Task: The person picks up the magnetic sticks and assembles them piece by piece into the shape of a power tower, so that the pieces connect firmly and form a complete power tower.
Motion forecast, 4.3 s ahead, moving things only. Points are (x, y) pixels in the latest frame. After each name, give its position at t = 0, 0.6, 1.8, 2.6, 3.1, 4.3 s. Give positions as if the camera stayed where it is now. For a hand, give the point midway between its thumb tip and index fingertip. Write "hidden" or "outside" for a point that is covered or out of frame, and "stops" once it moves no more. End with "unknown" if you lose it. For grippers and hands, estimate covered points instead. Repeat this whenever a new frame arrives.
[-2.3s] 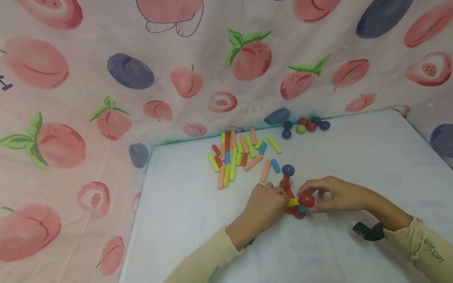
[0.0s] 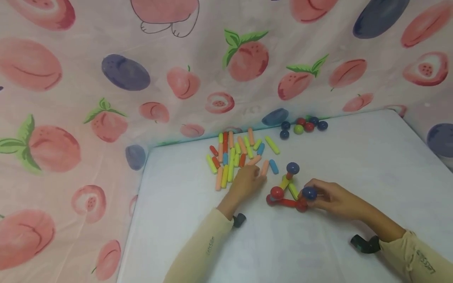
long yellow stick: (285, 183) hidden hidden (290, 182) (293, 188) (291, 185)
long peach stick: (264, 168) (298, 197) (286, 197) (279, 194) (277, 187) (276, 186)
long peach stick: (219, 179) (219, 179) (219, 179) (219, 179) (219, 179) (285, 202)
left hand: (264, 177) (291, 192) (278, 183) (269, 187) (278, 194) (283, 199)
right hand: (305, 199) (301, 195) (304, 195) (300, 191) (297, 205) (295, 206)

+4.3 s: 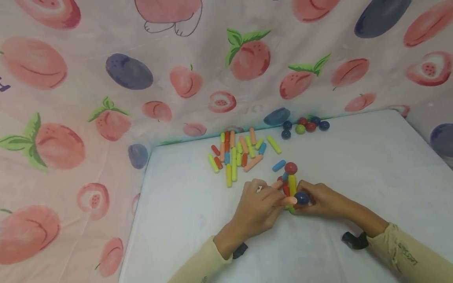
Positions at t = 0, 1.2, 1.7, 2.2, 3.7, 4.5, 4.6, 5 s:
magnetic stick and ball tower: (290, 190) (286, 190) (280, 195) (284, 196) (289, 196) (286, 191) (284, 190) (281, 191)
long yellow stick: (292, 185) (290, 181) (293, 189) (297, 191) (299, 189) (290, 181) (289, 180) (284, 180)
long peach stick: (286, 201) (278, 198) (275, 199) (279, 202) stops
short blue stick: (279, 165) (279, 165) (279, 165) (279, 165) (281, 186) (282, 196) stops
left hand: (285, 198) (278, 189) (265, 186) (269, 192) (276, 186) (278, 198) (278, 198) (274, 203)
right hand: (297, 205) (292, 200) (302, 195) (293, 186) (290, 184) (295, 200) (294, 197) (294, 195)

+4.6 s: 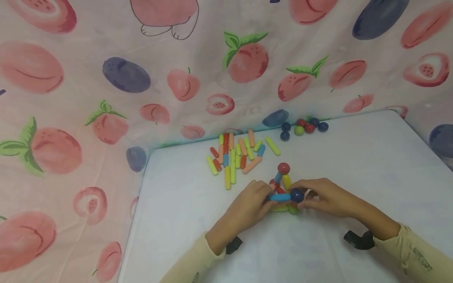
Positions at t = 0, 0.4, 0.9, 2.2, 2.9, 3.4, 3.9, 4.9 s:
magnetic stick and ball tower: (283, 193) (280, 193) (285, 197) (288, 199) (292, 198) (292, 193) (292, 194) (288, 190)
long yellow stick: (287, 182) (283, 182) (282, 185) (282, 188) hidden hidden (283, 196) (282, 194)
long peach stick: hidden (269, 190) hidden (289, 207) (289, 206) hidden hidden hidden
short blue stick: (280, 197) (280, 198) (294, 198) (301, 192) (300, 191) (293, 183) (293, 179) (286, 175)
short red stick: (243, 162) (243, 162) (243, 162) (246, 160) (279, 192) (291, 198) (302, 193) (299, 186)
left hand: (277, 200) (272, 205) (286, 212) (245, 166) (284, 194) (292, 199) (272, 194) (221, 165)
right hand: (293, 199) (293, 197) (297, 192) (295, 183) (307, 208) (304, 200) (307, 184) (300, 175)

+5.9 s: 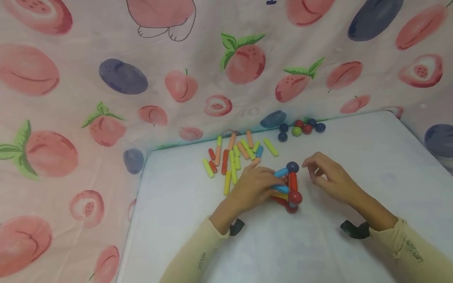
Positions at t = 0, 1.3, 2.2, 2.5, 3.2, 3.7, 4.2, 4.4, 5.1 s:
magnetic stick and ball tower: (287, 190) (288, 191) (285, 191) (285, 191) (280, 191) (284, 191) (282, 190) (284, 192) (280, 197)
long yellow stick: (281, 196) (290, 203) hidden hidden hidden hidden hidden hidden hidden
short blue stick: (281, 172) (275, 185) (277, 189) (276, 189) (275, 192) (286, 194) (283, 193) (290, 196) (291, 193)
short red stick: (293, 182) (290, 180) (289, 179) (287, 179) (276, 177) (279, 179) (274, 178) (275, 186) (275, 198)
short blue stick: (281, 189) (290, 195) (293, 194) (293, 194) (289, 187) (294, 182) (290, 179) (289, 181) (279, 183)
short red stick: (213, 167) (213, 167) (213, 167) (225, 169) (261, 176) (269, 187) (267, 186) (277, 199) (291, 206)
short red stick: (224, 168) (224, 168) (224, 168) (224, 168) (224, 168) (225, 165) (234, 165) (238, 166) (264, 181)
left hand: (284, 188) (282, 204) (217, 167) (228, 160) (265, 179) (226, 163) (224, 167) (241, 158) (269, 179)
right hand: (302, 175) (298, 190) (301, 192) (299, 191) (288, 178) (298, 195) (294, 199) (295, 198) (289, 189)

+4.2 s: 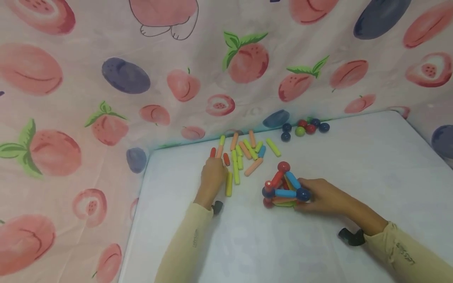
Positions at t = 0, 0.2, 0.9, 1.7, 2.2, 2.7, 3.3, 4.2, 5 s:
magnetic stick and ball tower: (285, 190) (287, 193) (282, 197) (282, 194) (282, 194) (283, 196) (284, 200) (284, 201) (279, 193)
long yellow stick: hidden hidden hidden hidden hidden (272, 202) (277, 211) (280, 213) (276, 203)
short blue stick: (285, 193) (292, 197) (294, 194) (292, 187) (286, 183) (282, 183) (278, 188) (276, 190) (269, 182)
short red stick: (277, 178) (277, 187) (278, 199) (280, 195) (284, 198) (294, 195) (293, 196) (292, 195) (284, 184)
short blue stick: (293, 180) (292, 181) (281, 183) (278, 180) (272, 184) (277, 198) (280, 206) (282, 208) (276, 196)
short red stick: (269, 186) (279, 199) (294, 207) (299, 199) (303, 189) (300, 175) (292, 173) (287, 172) (277, 163)
short red stick: (236, 165) (240, 166) (266, 181) (266, 183) (267, 197) (289, 207) (300, 208) (303, 206) (296, 192)
short red stick: (226, 159) (226, 159) (226, 159) (247, 159) (260, 159) (265, 176) (263, 190) (264, 196) (258, 189)
dark blue magnetic ball: (323, 127) (323, 127) (323, 127) (323, 127) (323, 127) (323, 127) (323, 127) (319, 135) (297, 183)
left hand: (226, 167) (243, 158) (271, 180) (228, 159) (264, 161) (271, 179) (270, 196) (270, 205) (266, 197)
right hand: (296, 200) (298, 199) (292, 189) (300, 189) (295, 200) (295, 192) (301, 160) (313, 136) (297, 173)

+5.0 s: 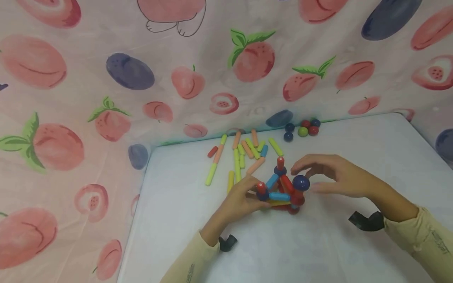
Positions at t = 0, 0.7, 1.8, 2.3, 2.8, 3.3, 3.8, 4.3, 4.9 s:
magnetic stick and ball tower: (282, 193) (286, 199) (281, 185) (284, 193) (288, 200) (292, 192) (290, 192) (289, 192) (285, 189)
short blue stick: (272, 182) (275, 199) (285, 190) (295, 194) (295, 196) (296, 183) (295, 184) (296, 183) (293, 180)
short red stick: (287, 185) (289, 190) (270, 181) (276, 194) (283, 205) (292, 198) (290, 198) (289, 196) (286, 193)
short blue stick: (279, 197) (294, 206) (284, 174) (285, 181) (284, 186) (282, 180) (282, 180) (283, 179) (279, 177)
short red stick: (280, 164) (273, 177) (271, 192) (289, 204) (303, 209) (311, 190) (310, 192) (311, 193) (307, 190)
short red stick: (299, 193) (307, 191) (270, 163) (270, 176) (272, 183) (274, 192) (273, 193) (272, 190) (270, 187)
short red stick: (261, 189) (281, 213) (300, 181) (304, 179) (296, 176) (287, 165) (288, 165) (290, 164) (285, 162)
dark blue magnetic ball: (301, 183) (310, 181) (270, 155) (270, 169) (272, 187) (274, 183) (273, 184) (273, 181) (270, 179)
lime green magnetic ball: (303, 131) (302, 132) (306, 171) (311, 170) (303, 167) (291, 154) (292, 155) (294, 153) (289, 151)
red magnetic ball: (314, 130) (314, 130) (314, 130) (316, 130) (321, 130) (313, 182) (316, 183) (318, 186) (313, 183)
long yellow stick: (230, 182) (230, 182) (230, 182) (230, 182) (230, 182) (230, 182) (230, 182) (232, 176) (256, 169)
left hand: (269, 197) (272, 190) (276, 196) (270, 182) (278, 195) (285, 188) (281, 197) (236, 181) (262, 172)
right hand: (301, 173) (305, 135) (303, 172) (316, 130) (315, 132) (309, 182) (308, 189) (308, 195) (303, 194)

